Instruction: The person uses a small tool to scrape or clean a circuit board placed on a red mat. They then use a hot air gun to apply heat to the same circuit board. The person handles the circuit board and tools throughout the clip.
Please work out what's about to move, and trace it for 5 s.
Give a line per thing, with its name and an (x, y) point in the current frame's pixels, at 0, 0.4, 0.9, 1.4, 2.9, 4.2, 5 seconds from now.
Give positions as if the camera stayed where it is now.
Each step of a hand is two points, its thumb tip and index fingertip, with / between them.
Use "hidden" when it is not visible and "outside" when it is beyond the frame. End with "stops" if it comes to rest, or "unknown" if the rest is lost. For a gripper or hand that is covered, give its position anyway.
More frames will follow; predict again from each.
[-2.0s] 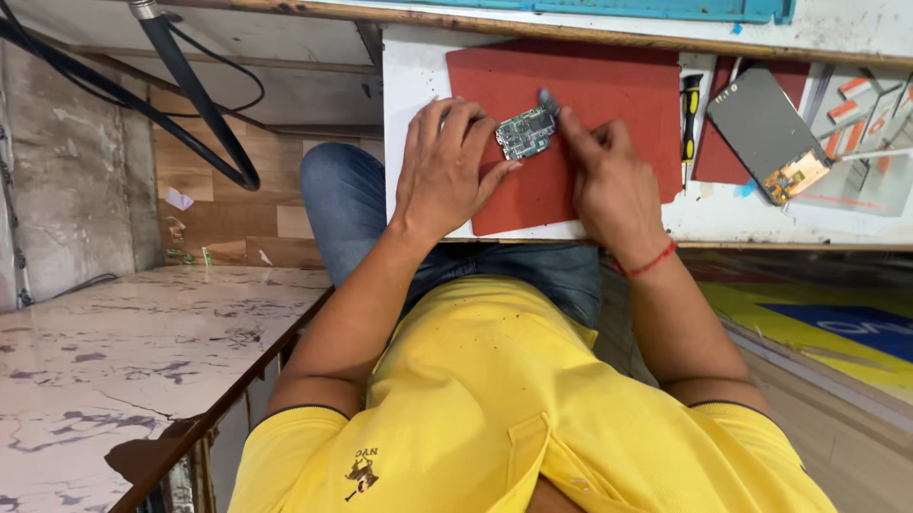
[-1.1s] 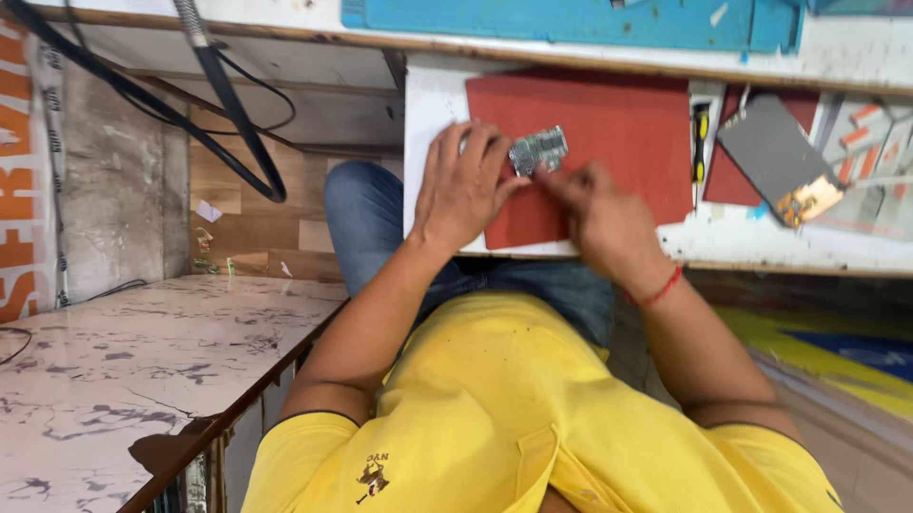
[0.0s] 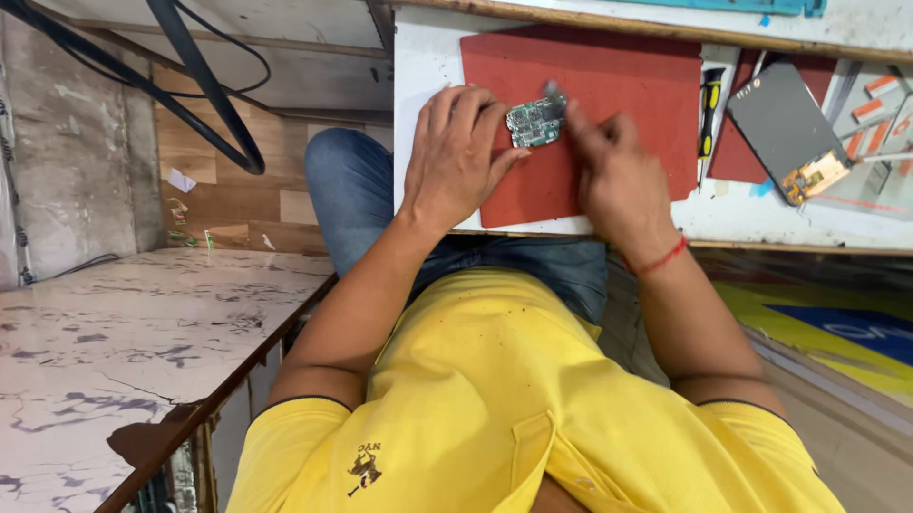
small green circuit board: (536, 123) (544, 120) (541, 121) (543, 121) (557, 113) (532, 106) (523, 112)
purple-handled cleaning brush: (566, 113) (559, 137) (568, 128) (547, 150) hidden (703, 86) (703, 86)
right hand: (589, 168)/(559, 125) (585, 165)/(561, 120) (589, 165)/(568, 122) (579, 178)/(551, 128) (598, 159)/(695, 92) (562, 127)/(546, 78) (564, 117)/(544, 81)

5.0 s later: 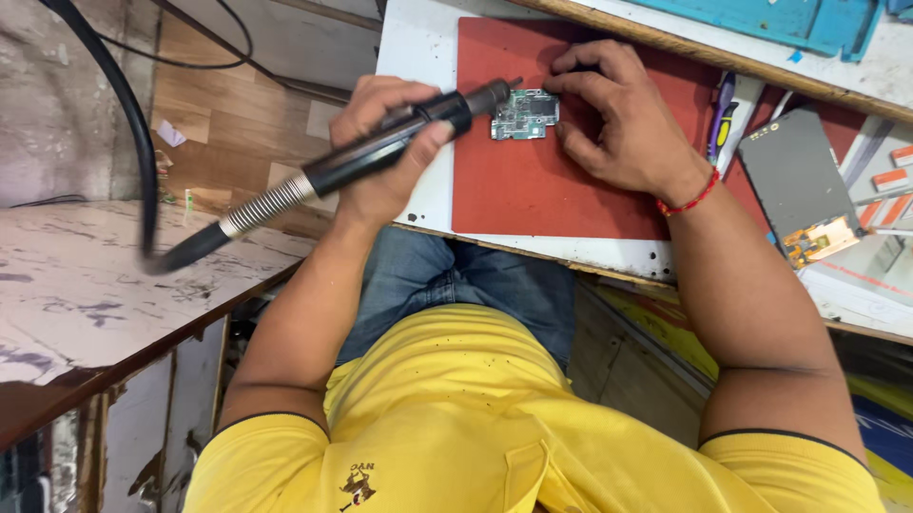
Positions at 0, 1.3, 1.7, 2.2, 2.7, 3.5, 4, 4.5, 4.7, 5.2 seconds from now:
black hot air gun with hose: (392, 144) (414, 166) (415, 167) (412, 162) (418, 168) (391, 146) (398, 162) (409, 166) stops
left hand: (461, 143)/(445, 108) (469, 154)/(450, 119) (472, 159)/(454, 116) (467, 151)/(449, 112) (462, 155)/(445, 117) (464, 154)/(449, 118) (456, 152)/(445, 125) (465, 149)/(450, 114) (468, 153)/(449, 116) (468, 156)/(452, 127)

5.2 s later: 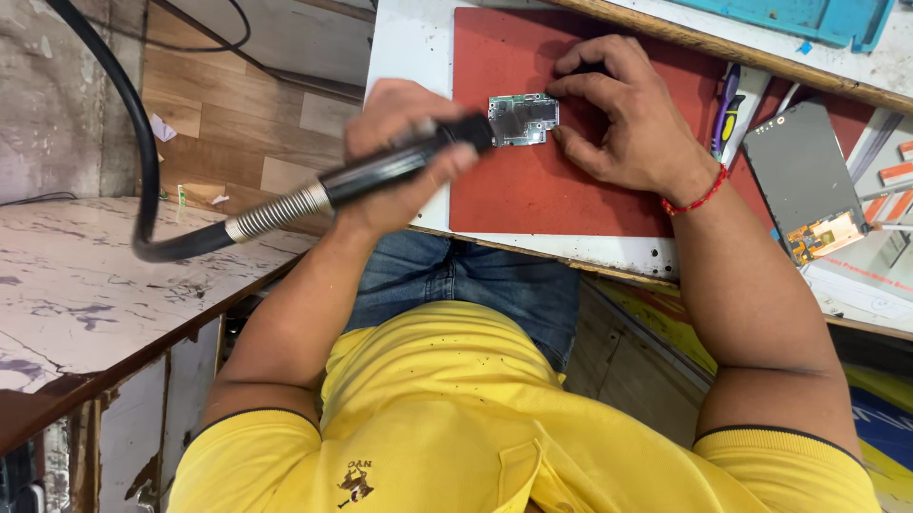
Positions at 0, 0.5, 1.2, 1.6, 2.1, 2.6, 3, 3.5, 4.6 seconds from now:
black hot air gun with hose: (407, 160) (390, 150) (399, 150) (389, 143) (406, 164) (406, 168) (407, 161) (413, 166) (413, 168)

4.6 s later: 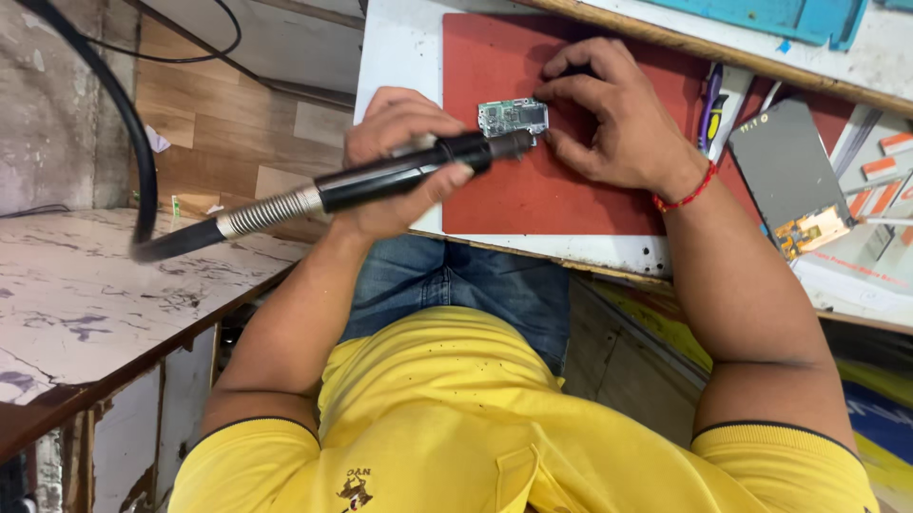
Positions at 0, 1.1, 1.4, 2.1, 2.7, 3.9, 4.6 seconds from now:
black hot air gun with hose: (404, 171) (398, 166) (396, 161) (384, 151) (396, 165) (389, 150) (383, 145)

